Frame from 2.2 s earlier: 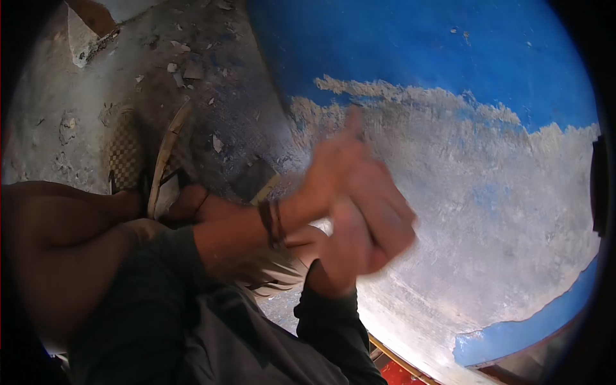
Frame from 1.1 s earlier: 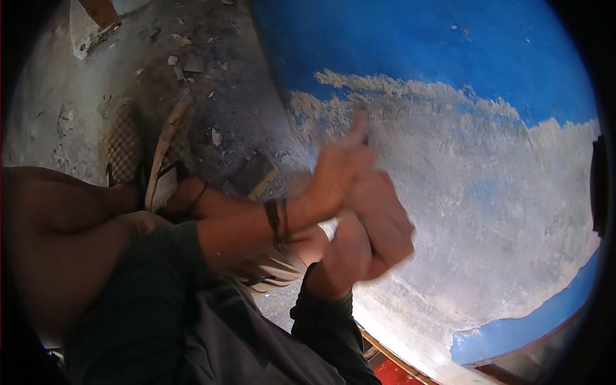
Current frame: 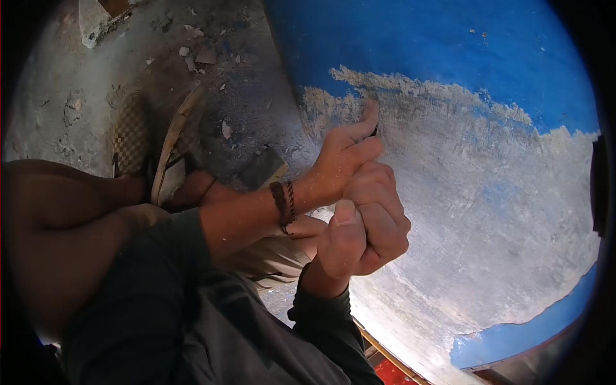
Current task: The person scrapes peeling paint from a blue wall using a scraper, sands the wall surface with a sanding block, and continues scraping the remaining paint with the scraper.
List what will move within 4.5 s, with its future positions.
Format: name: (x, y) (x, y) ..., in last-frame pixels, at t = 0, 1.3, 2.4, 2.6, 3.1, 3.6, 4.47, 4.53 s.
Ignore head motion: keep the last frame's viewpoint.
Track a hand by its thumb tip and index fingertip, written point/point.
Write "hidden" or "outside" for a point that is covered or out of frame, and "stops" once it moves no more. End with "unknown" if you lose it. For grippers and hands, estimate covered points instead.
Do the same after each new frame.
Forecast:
metal scraper with pale handle: (372, 146) (351, 145) (332, 143) (328, 139) (335, 141) (322, 133) (312, 124) (310, 121)
left hand: (372, 128)/(377, 126) (355, 132)/(359, 124) (347, 136)/(345, 141) (349, 143)/(348, 145) (341, 133)/(346, 126) (331, 122)/(333, 131) (316, 110)/(316, 115) (320, 117)/(320, 121)
right hand: (338, 193)/(341, 193) (326, 180)/(326, 180) (312, 164)/(313, 175) (319, 164)/(317, 172) (310, 158)/(313, 175) (306, 148)/(307, 158) (301, 142)/(304, 159) (298, 140)/(301, 156)

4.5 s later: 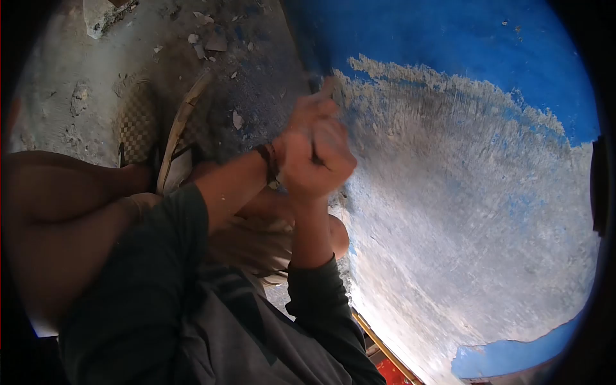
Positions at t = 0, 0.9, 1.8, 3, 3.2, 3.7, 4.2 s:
metal scraper with pale handle: (325, 114) (311, 105) (371, 170) (339, 145) (340, 149) (334, 149) (329, 141)
left hand: (336, 109)/(336, 114) (329, 99)/(337, 95) (380, 153)/(380, 111) (358, 121)/(355, 116) (361, 121)/(357, 125) (353, 121)/(351, 116) (348, 117)/(344, 118)
right hand: (311, 134)/(314, 152) (295, 114)/(298, 132) (375, 194)/(373, 166) (349, 151)/(346, 131) (349, 154)/(346, 133) (345, 151)/(339, 131) (340, 147)/(336, 126)

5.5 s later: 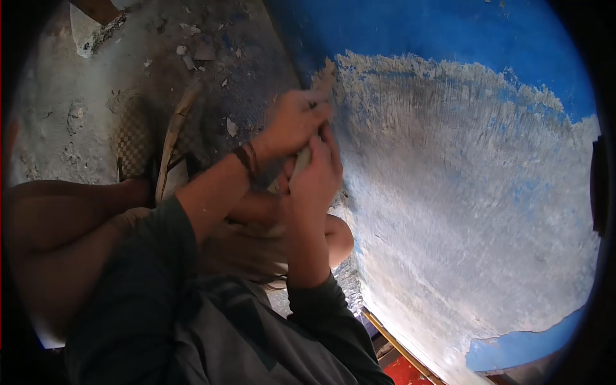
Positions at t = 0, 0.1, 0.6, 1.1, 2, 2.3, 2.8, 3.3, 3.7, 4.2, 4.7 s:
metal scraper with pale handle: (313, 133) (318, 132) (319, 130) (316, 128) (320, 131) (326, 139) (327, 137) (337, 147) (342, 152) (401, 169) (408, 156)
left hand: (328, 102)/(330, 106) (330, 99)/(329, 105) (334, 99)/(325, 109) (335, 104)/(329, 110) (339, 108)/(331, 113) (340, 114)/(339, 115) (343, 110)/(336, 115) (352, 120)/(353, 98) (360, 120)/(364, 87) (395, 120)/(399, 110) (435, 134)/(421, 143)
right hand: (318, 131)/(317, 115) (321, 127)/(320, 112) (328, 130)/(321, 110) (328, 135)/(321, 116) (331, 142)/(324, 120) (337, 148)/(330, 124) (339, 145)/(330, 122) (345, 157)/(338, 133) (354, 163)/(345, 137) (382, 200)/(387, 169) (380, 170)/(362, 147)

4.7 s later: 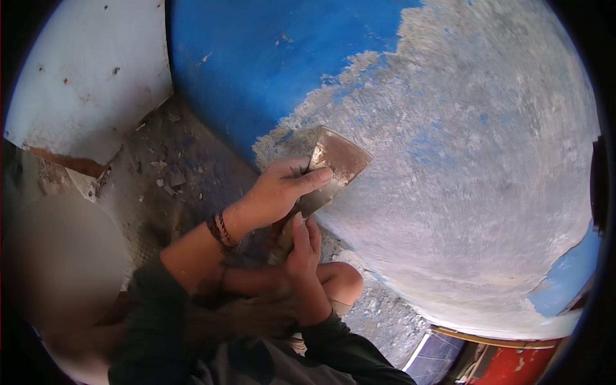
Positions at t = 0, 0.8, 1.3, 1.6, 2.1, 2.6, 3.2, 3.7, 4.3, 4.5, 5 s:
metal scraper with pale handle: (318, 191) (323, 166) (316, 158) (323, 157) (325, 162) (331, 148) (343, 135) (340, 144) (350, 114) (395, 65) (398, 100)
left hand: (319, 164)/(322, 175) (298, 137)/(279, 159) (327, 109)/(316, 142) (344, 108)/(325, 141) (349, 113)/(330, 142) (353, 94)/(329, 132) (375, 67)/(346, 112) (382, 70)/(346, 110) (397, 41)/(355, 81) (437, 5)/(393, 49) (459, 25)/(407, 60)
right hand: (302, 212)/(288, 203) (317, 150)/(280, 164) (326, 142)/(285, 153) (339, 141)/(289, 149) (340, 144)/(294, 166) (344, 128)/(294, 159) (364, 104)/(309, 144) (360, 108)/(304, 146) (388, 66)/(316, 104) (426, 38)/(346, 70) (447, 58)/(366, 78)

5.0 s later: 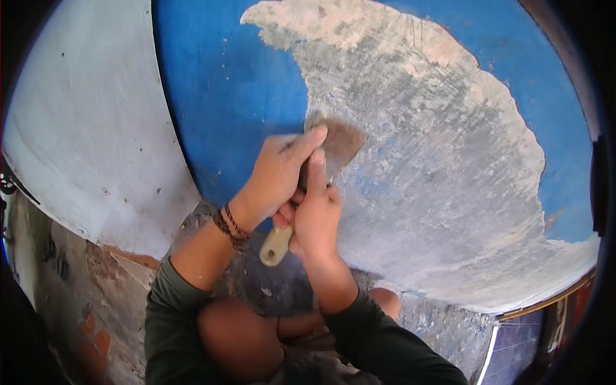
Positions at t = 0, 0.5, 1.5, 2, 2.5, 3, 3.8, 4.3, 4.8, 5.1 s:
metal scraper with pale handle: (310, 178) (318, 167) (292, 115) (324, 250) (330, 284) (302, 273) (296, 266) (292, 262) (291, 267) (290, 269)
left hand: (325, 121)/(315, 151) (334, 114)/(321, 150) (301, 52)/(295, 103) (298, 217)/(294, 233) (270, 228)/(264, 232) (297, 246)/(288, 246) (295, 251)/(284, 240) (294, 252)/(285, 240) (288, 251)/(278, 239) (286, 250)/(282, 242)
right hand: (323, 145)/(291, 178) (331, 140)/(301, 178) (297, 78)/(271, 120) (314, 245)/(304, 246) (323, 281)/(321, 287) (298, 277)/(294, 277) (294, 260)/(289, 263) (291, 259)/(285, 262) (288, 262)/(285, 256) (286, 261)/(283, 254)

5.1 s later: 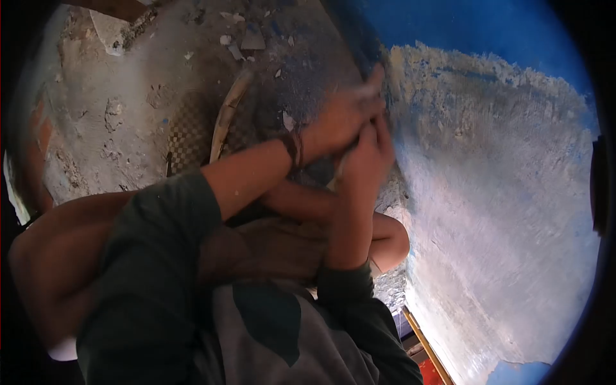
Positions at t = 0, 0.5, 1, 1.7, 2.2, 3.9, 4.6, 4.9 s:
metal scraper with pale handle: (360, 130) (353, 112) (355, 117) (352, 126) (360, 130) (365, 123) (356, 113) (369, 123)
left hand: (382, 101)/(377, 80) (371, 94)/(368, 73) (372, 101)/(360, 64) (365, 116)/(354, 95) (372, 114)/(362, 85) (373, 101)/(373, 73) (367, 106)/(365, 97) (380, 110)/(381, 105)
right hand: (369, 118)/(368, 100) (358, 107)/(353, 94) (364, 113)/(356, 101) (356, 126)/(355, 108) (366, 132)/(364, 110) (354, 126)/(357, 115) (355, 120)/(357, 102) (360, 131)/(378, 108)

